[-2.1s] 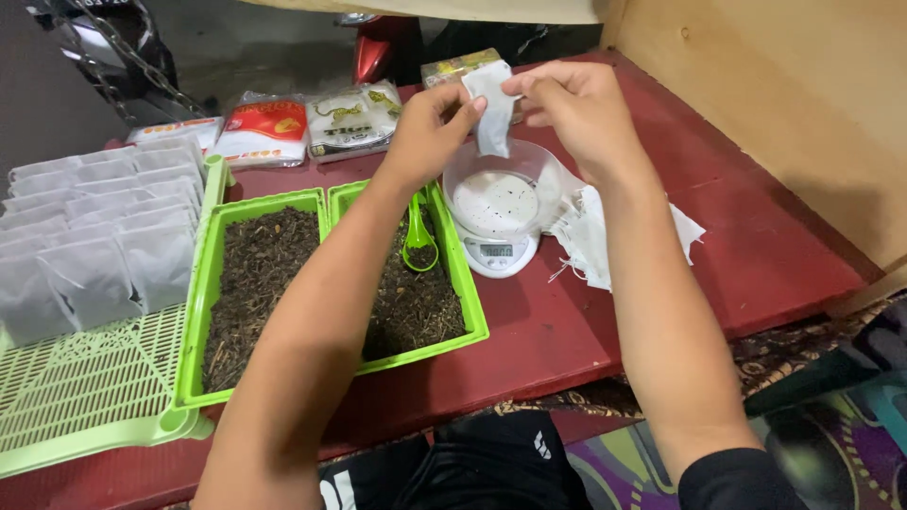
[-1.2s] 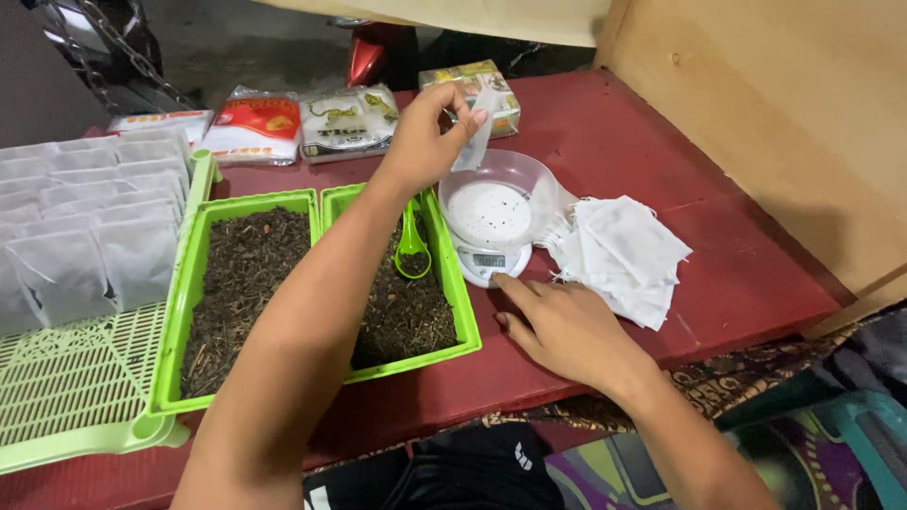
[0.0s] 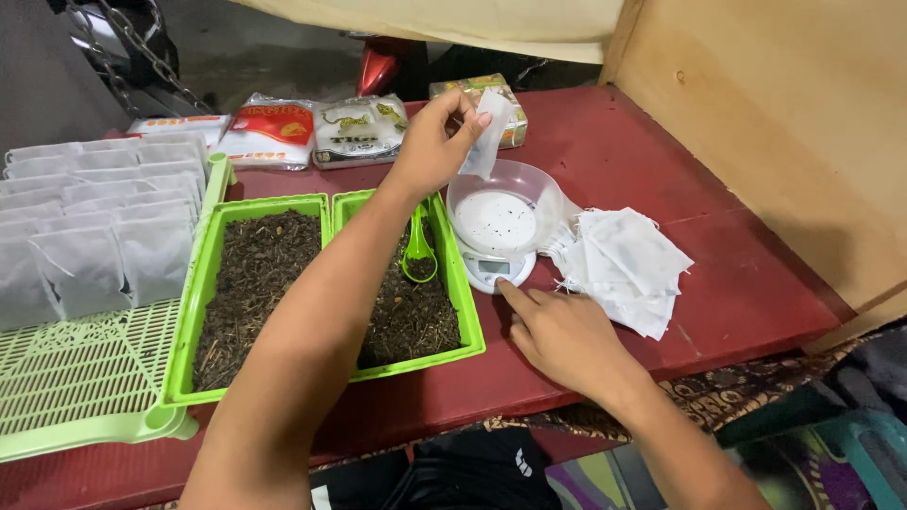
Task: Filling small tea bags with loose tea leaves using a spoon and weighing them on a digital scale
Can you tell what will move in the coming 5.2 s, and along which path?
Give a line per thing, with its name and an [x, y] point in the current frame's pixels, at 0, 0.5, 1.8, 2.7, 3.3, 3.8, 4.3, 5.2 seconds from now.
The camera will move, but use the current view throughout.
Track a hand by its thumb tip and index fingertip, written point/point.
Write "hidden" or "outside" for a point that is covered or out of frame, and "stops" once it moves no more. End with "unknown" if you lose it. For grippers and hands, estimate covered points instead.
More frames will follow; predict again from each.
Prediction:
white drawstring tea bag with tea leaves: [485, 133] [484, 134] [505, 151] [502, 152] [502, 157] [502, 157] [502, 157] [505, 142]
left hand: [486, 114]/[472, 128] [485, 115]/[469, 125] [484, 139]/[478, 141] [475, 135]/[473, 130] [460, 116]/[465, 119] [455, 118]/[460, 124] [469, 140]/[465, 137] [485, 143]/[490, 141]
right hand: [519, 319]/[503, 288] [512, 321]/[493, 296] [533, 147]/[533, 145] [541, 135]/[541, 123] [558, 120]/[547, 123] [555, 121]/[546, 126] [540, 140]/[534, 135] [525, 130]/[518, 126]

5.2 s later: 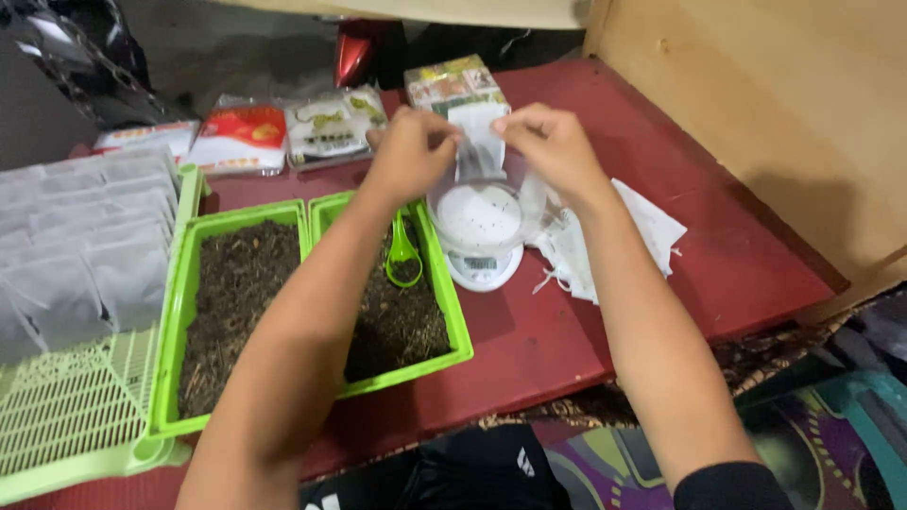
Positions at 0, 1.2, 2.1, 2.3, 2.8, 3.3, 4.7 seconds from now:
white drawstring tea bag with tea leaves: [479, 142] [318, 180] [347, 189] [355, 184] [345, 176] [361, 182] [359, 178]
left hand: [459, 144]/[464, 140] [306, 167]/[295, 173] [336, 187]/[324, 185] [353, 198]/[331, 198] [333, 168]/[318, 166] [375, 206]/[359, 162] [367, 167]/[365, 187]
right hand: [497, 129]/[491, 124] [371, 181]/[382, 144] [356, 181]/[348, 167] [366, 171]/[357, 155] [367, 179]/[369, 150] [385, 173]/[381, 148] [371, 170]/[374, 154]

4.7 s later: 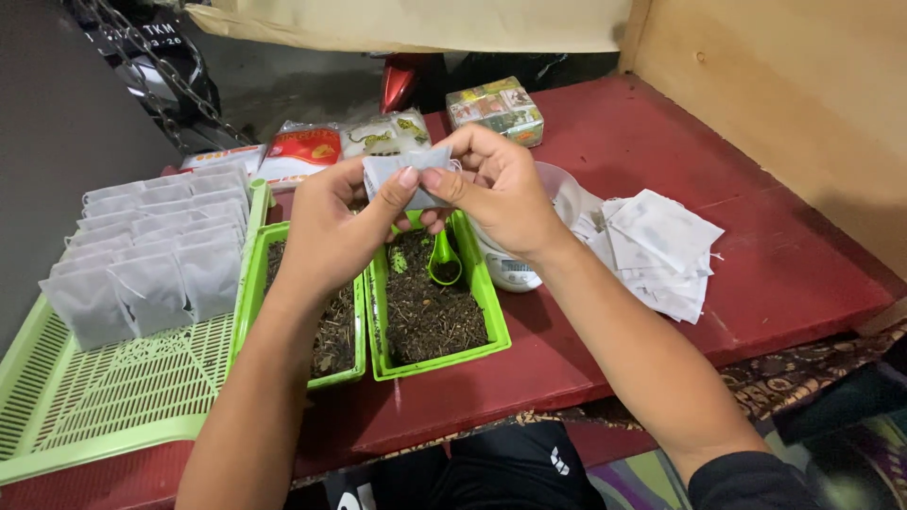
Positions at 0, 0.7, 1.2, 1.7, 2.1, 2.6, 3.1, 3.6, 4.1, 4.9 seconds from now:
white drawstring tea bag with tea leaves: [411, 178] [407, 190] [407, 190] [409, 184] [412, 183] [419, 196] [427, 199] [404, 180] [409, 169] [416, 161]
left hand: [419, 168]/[416, 187] [409, 165]/[409, 216] [408, 160]/[403, 211] [393, 155]/[406, 219] [410, 162]/[411, 228] [403, 160]/[423, 230] [412, 172]/[434, 220] [386, 153]/[401, 202] [356, 130]/[395, 153] [368, 143]/[378, 157]
right hand: [423, 170]/[424, 158] [418, 179]/[425, 182] [410, 174]/[422, 217] [414, 168]/[426, 206] [430, 157]/[405, 206] [428, 165]/[415, 211] [436, 165]/[423, 218] [412, 171]/[405, 177] [417, 172]/[411, 156] [453, 164]/[422, 129]

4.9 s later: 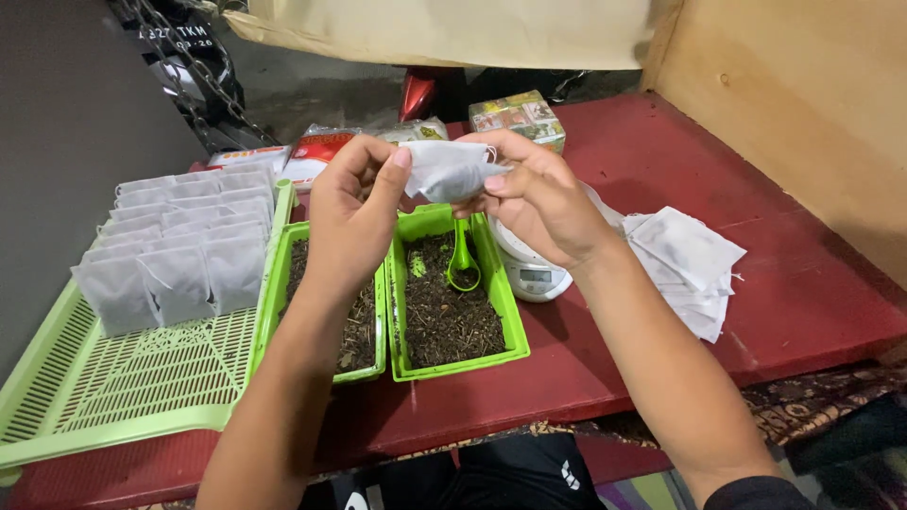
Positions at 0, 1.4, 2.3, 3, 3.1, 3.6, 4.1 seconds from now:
white drawstring tea bag with tea leaves: [449, 170] [450, 198] [444, 193] [438, 192] [437, 191] [434, 191] [431, 200]
left hand: [405, 151]/[412, 164] [450, 199]/[440, 190] [454, 186]/[441, 182] [446, 182]/[442, 183] [446, 179]/[441, 181] [456, 190]/[450, 179] [444, 197]/[434, 201]
right hand: [486, 175]/[456, 139] [466, 170]/[473, 175] [450, 178]/[463, 190] [465, 180]/[474, 187] [464, 183]/[474, 187] [463, 179]/[476, 191] [455, 173]/[461, 186]

